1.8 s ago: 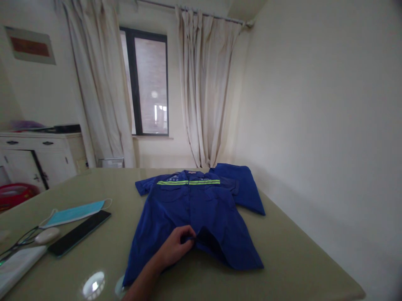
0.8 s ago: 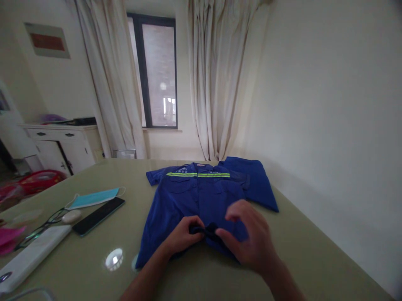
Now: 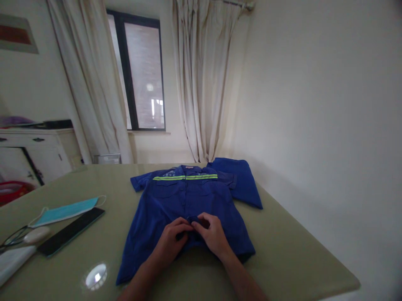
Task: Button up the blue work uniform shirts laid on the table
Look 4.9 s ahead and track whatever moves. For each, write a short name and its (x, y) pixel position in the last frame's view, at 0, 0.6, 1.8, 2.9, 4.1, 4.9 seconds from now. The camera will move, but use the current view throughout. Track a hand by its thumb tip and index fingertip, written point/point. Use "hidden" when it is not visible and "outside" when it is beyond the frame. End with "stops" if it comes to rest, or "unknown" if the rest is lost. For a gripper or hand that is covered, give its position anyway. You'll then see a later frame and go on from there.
left hand: (186, 234)/(197, 230) (191, 230)/(193, 225) (189, 231)/(192, 223) (186, 233)/(193, 239) (179, 241)/(184, 240) (177, 212)/(183, 206)
right hand: (192, 222)/(196, 227) (195, 226)/(195, 228) (192, 230)/(192, 229) (192, 227)/(195, 229) (201, 248)/(202, 251) (188, 218)/(182, 215)

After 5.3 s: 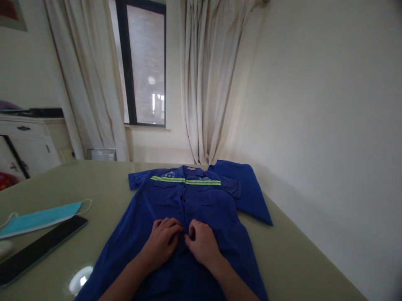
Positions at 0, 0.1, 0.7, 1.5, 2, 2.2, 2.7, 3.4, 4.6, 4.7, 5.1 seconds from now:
blue work shirt with reflective stripe: (183, 220) (183, 219) (185, 218) (184, 218) (184, 217) (184, 217) (184, 217) (183, 217) (180, 236) (179, 236) (183, 229)
left hand: (177, 235)/(186, 233) (179, 240)/(185, 239) (182, 238)/(184, 241) (180, 244)/(187, 244) (181, 243)/(187, 246) (182, 243)/(185, 248) (181, 241)/(184, 246) (186, 236)/(183, 236) (170, 251)/(176, 236) (171, 235)/(175, 233) (180, 228)/(182, 227)
right hand: (188, 236)/(189, 234) (188, 237)/(188, 229) (190, 236)/(188, 228) (189, 241)/(184, 232) (189, 241)/(185, 233) (190, 242)/(184, 234) (187, 233)/(183, 233) (188, 241)/(184, 235) (187, 233)/(190, 235) (181, 229)/(189, 227) (191, 225)/(190, 226)

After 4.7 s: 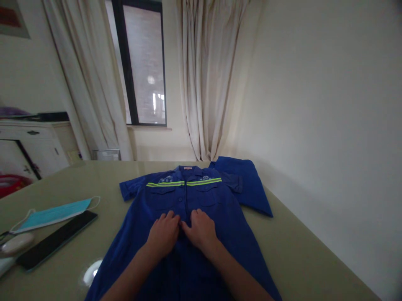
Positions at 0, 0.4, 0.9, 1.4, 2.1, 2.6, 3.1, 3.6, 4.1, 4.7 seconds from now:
blue work shirt with reflective stripe: (183, 228) (186, 222) (186, 219) (186, 219) (186, 219) (186, 219) stops
left hand: (174, 228)/(179, 226) (184, 221)/(185, 220) (184, 218)/(187, 219) (184, 217)/(188, 220) (183, 217)/(186, 218) (186, 215)/(184, 215) (186, 218)/(189, 220) (174, 224)/(178, 210) (180, 207)/(180, 208) (181, 207)/(184, 210)
right hand: (184, 221)/(191, 220) (194, 218)/(193, 219) (191, 217)/(188, 215) (189, 213)/(186, 218) (189, 216)/(184, 216) (191, 215)/(186, 217) (191, 213)/(189, 218) (187, 218)/(185, 221) (189, 208)/(188, 206) (188, 210)/(184, 208)

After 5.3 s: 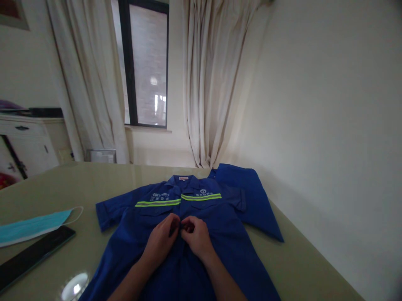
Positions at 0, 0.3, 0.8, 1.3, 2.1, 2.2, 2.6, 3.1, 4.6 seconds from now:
right hand: (184, 231)/(180, 225) (184, 226)/(177, 225) (184, 226)/(177, 224) (185, 227)/(180, 224) (186, 220)/(185, 220) (183, 224)/(183, 220) (187, 225)/(186, 221) (184, 226)/(185, 216) (180, 225)/(179, 224)

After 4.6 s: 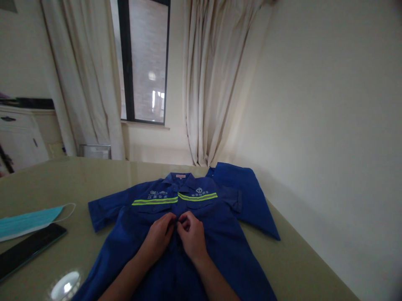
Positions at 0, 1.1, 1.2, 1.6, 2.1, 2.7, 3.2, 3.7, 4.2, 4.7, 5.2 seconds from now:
blue work shirt with reflective stripe: (177, 240) (176, 239) (175, 240) (175, 240) (176, 244) (180, 250) (184, 239) (183, 242) stops
left hand: (173, 223)/(178, 223) (177, 220)/(177, 222) (176, 220)/(176, 220) (175, 223)/(180, 224) (169, 238)/(172, 219) (171, 236)/(177, 225) (177, 214)/(179, 217) (181, 214)/(183, 213) (181, 216)/(182, 217) (180, 215)/(179, 215) (184, 214)/(182, 212)
right hand: (178, 223)/(177, 221) (181, 222)/(177, 222) (181, 222)/(178, 221) (182, 221)/(180, 223) (184, 235)/(179, 229) (190, 218)/(186, 219) (190, 212)/(188, 214) (188, 215)/(187, 213) (190, 217)/(184, 213) (188, 214)/(183, 211) (187, 219)/(182, 216)

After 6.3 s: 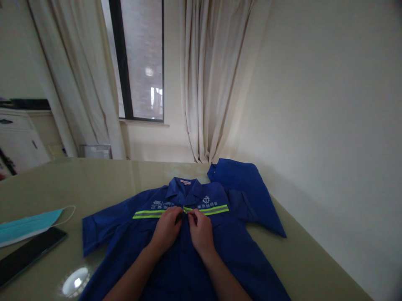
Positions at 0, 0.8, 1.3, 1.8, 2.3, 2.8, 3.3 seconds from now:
left hand: (179, 217)/(184, 218) (181, 215)/(185, 214) (181, 215)/(187, 213) (185, 212)/(185, 211) (182, 214)/(186, 216) stops

